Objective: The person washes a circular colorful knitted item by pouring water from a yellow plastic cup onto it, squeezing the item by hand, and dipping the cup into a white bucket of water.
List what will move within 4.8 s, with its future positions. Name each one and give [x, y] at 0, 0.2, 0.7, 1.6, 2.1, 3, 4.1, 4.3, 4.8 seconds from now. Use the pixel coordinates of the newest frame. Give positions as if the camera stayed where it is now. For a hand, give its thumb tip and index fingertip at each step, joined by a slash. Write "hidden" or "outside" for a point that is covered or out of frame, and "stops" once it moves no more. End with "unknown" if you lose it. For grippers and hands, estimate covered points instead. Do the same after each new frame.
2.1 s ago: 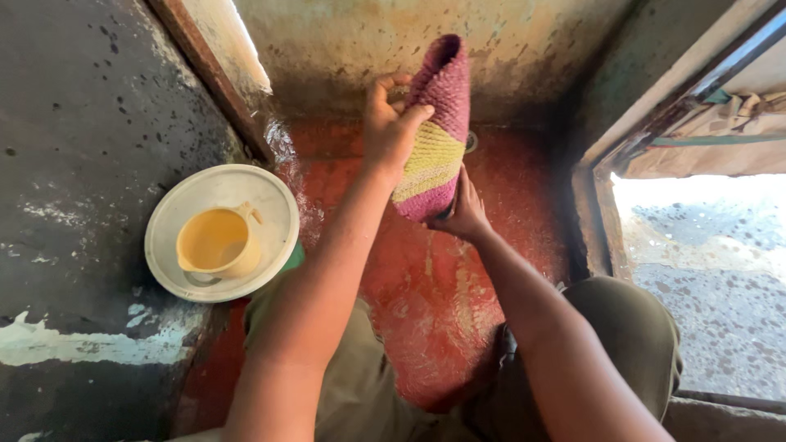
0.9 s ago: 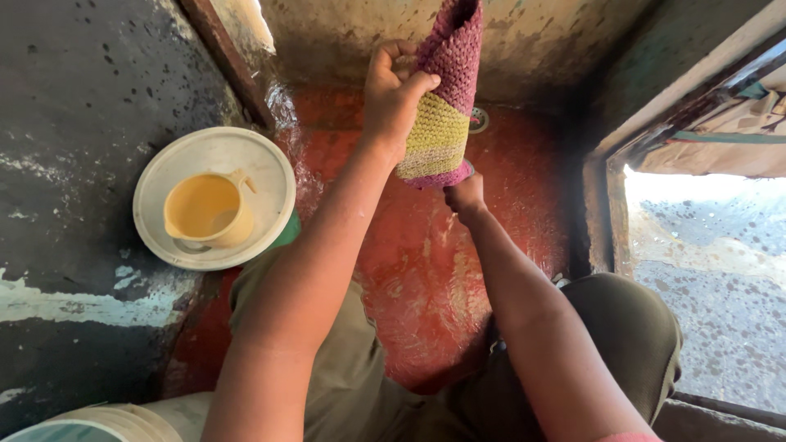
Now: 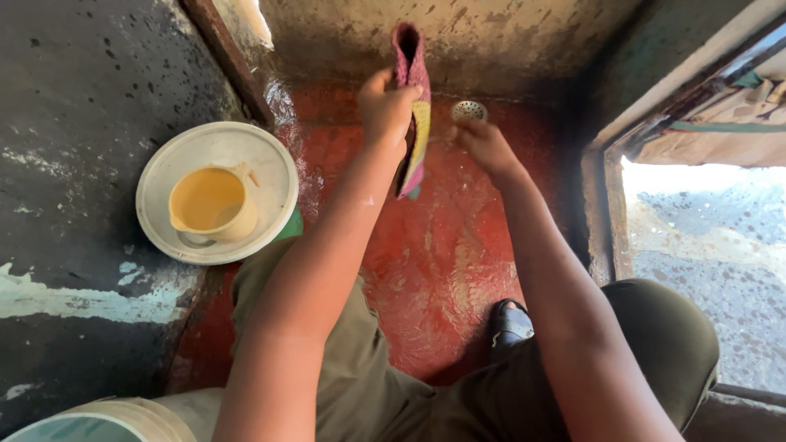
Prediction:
round multicolored knitted mat: [415, 113] [422, 98] [457, 148] [456, 125] [429, 209] stops
yellow plastic cup: [212, 203] [212, 203] [212, 203] [212, 203] [212, 203] [221, 200] outside outside outside
left hand: [420, 85]/[410, 64] [432, 103]/[426, 88] [443, 109]/[445, 112] [418, 97]/[413, 90] [382, 193]/[384, 178] [224, 237]/[224, 221] outside outside outside
right hand: [452, 132]/[452, 122] [428, 119]/[425, 98] [475, 122]/[470, 119] [520, 116]/[522, 103] [436, 256]/[436, 256] [377, 228]/[377, 232] [359, 256]/[362, 253] [365, 253]/[368, 250] [367, 256]/[369, 250]

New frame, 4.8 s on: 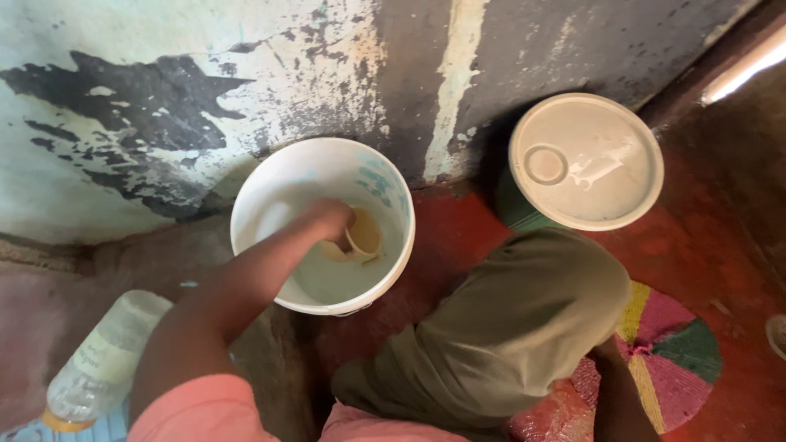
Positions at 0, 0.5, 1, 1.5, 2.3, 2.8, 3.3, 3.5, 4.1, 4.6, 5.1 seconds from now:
yellow plastic cup: [356, 236] [358, 210] [344, 239] [347, 223] [744, 153] [650, 366] [673, 358] [722, 384] [692, 433] [764, 397] [762, 406]
left hand: [348, 255]/[341, 235] [339, 238]/[336, 214] [349, 254]/[337, 235] [344, 243]/[331, 222] [706, 185]/[728, 130] [645, 379]/[649, 355] [663, 361]/[682, 347] [662, 364]/[673, 328] [628, 350]/[633, 357] [678, 293]/[682, 292] [650, 359]/[652, 349]
right hand: [573, 314]/[573, 312] [582, 310]/[581, 305] [582, 317]/[582, 309] [570, 322]/[569, 321] [718, 406]/[706, 395] [714, 393]/[685, 378] [678, 394]/[691, 382] [731, 419]/[747, 412] outside/[727, 430] [774, 423]/outside [770, 436]/outside

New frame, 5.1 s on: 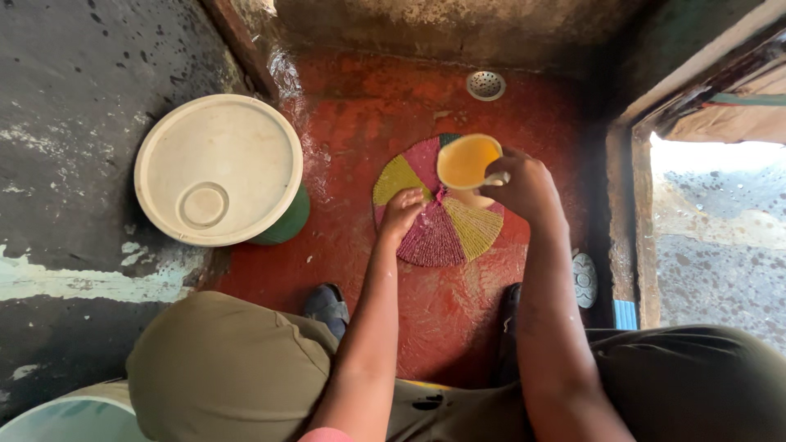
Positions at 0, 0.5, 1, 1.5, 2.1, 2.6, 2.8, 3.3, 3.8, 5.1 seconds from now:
round multicolored knitted mat: [438, 200] [438, 200] [438, 200] [438, 200] [438, 200] [438, 200] [438, 200] [438, 200] [442, 174] [469, 136]
yellow plastic cup: [470, 166] [389, 182] [408, 243] [387, 170] [208, 176] [218, 173] stops
left hand: [423, 202]/[421, 191] [360, 193]/[400, 188] [399, 227]/[403, 225] [380, 161]/[348, 159] [250, 173]/[196, 201] [333, 162]/[330, 162] [395, 207]/[384, 220] [406, 232]/[399, 248] [401, 166]/[395, 171] [408, 72]/[391, 88]
right hand: [479, 192]/[487, 168] [408, 206]/[409, 189] [457, 219]/[446, 227] [480, 176]/[463, 174] [486, 201]/[475, 193] [471, 246]/[464, 246] [466, 249]/[462, 250] [455, 249]/[452, 255] [491, 167]/[491, 154] [547, 69]/[558, 52]

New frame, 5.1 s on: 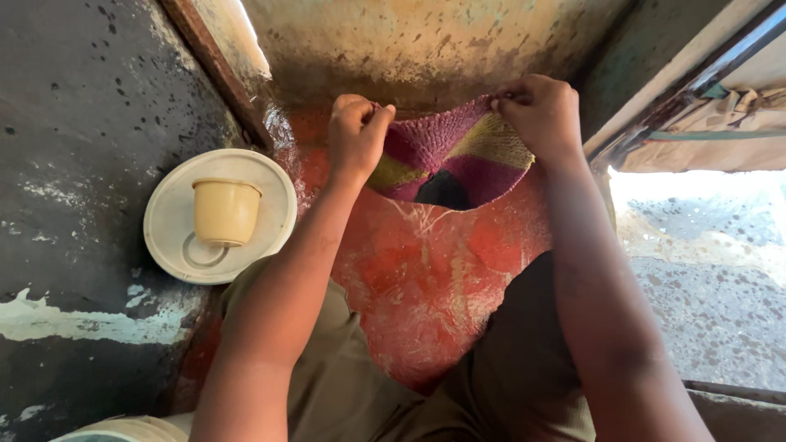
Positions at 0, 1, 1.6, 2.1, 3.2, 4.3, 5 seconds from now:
round multicolored knitted mat: [442, 157] [445, 152] [441, 160] [445, 168] [414, 219] [417, 217] [436, 188]
left hand: [390, 109]/[376, 123] [403, 104]/[373, 110] [402, 139]/[385, 129] [410, 136]/[395, 128] [392, 213]/[381, 224] [385, 242]/[390, 250] [373, 157]/[380, 163]
right hand: [498, 102]/[506, 89] [509, 99]/[514, 89] [515, 126]/[515, 122] [514, 127]/[515, 125] [456, 207]/[459, 223] [448, 244]/[447, 251] [508, 145]/[500, 149]

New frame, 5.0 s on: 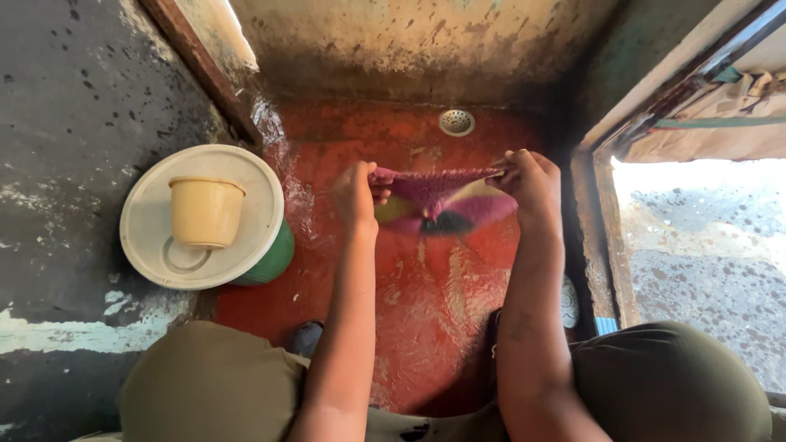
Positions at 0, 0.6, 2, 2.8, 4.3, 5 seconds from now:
round multicolored knitted mat: [436, 199] [420, 243] [414, 243] [425, 227] stops
left hand: [367, 166]/[375, 173] [367, 188]/[371, 189] [390, 262]/[393, 275] [385, 235]/[390, 243] [380, 227]/[379, 240] [386, 250]/[381, 269]
right hand: [515, 155]/[506, 158] [505, 167]/[502, 167] [415, 295]/[391, 319] [463, 229]/[458, 233] [461, 231]/[459, 234] [448, 268]/[447, 276]

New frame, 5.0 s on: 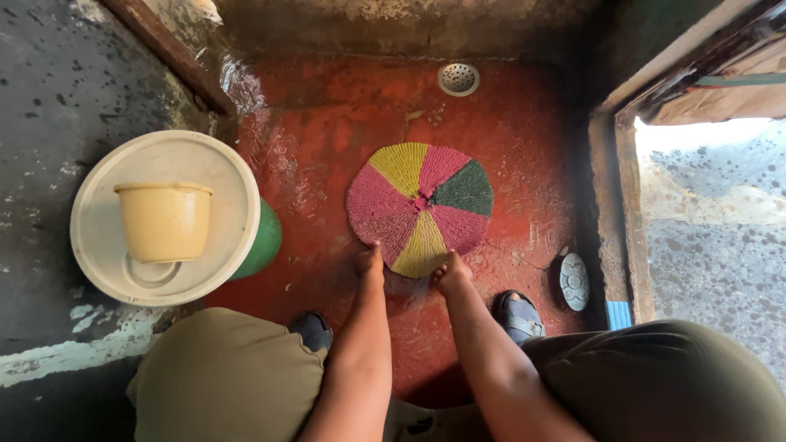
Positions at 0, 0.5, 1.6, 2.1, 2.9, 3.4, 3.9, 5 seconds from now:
round multicolored knitted mat: [420, 209] [418, 178] [420, 223] stops
yellow plastic cup: [165, 221] [165, 221] [165, 221] [165, 221] [142, 220] [140, 250] outside outside
left hand: [381, 232]/[377, 252] [368, 185]/[370, 201] [361, 142]/[356, 133] [382, 161]/[369, 146] [140, 193]/[73, 136] [150, 236]/[104, 221] outside outside
right hand: [450, 249]/[449, 257] [485, 195]/[486, 196] [504, 136]/[498, 134] [446, 139]/[432, 134] [304, 182]/[289, 178] [297, 178]/[282, 176] [274, 190]/[263, 191] [302, 179]/[295, 183]

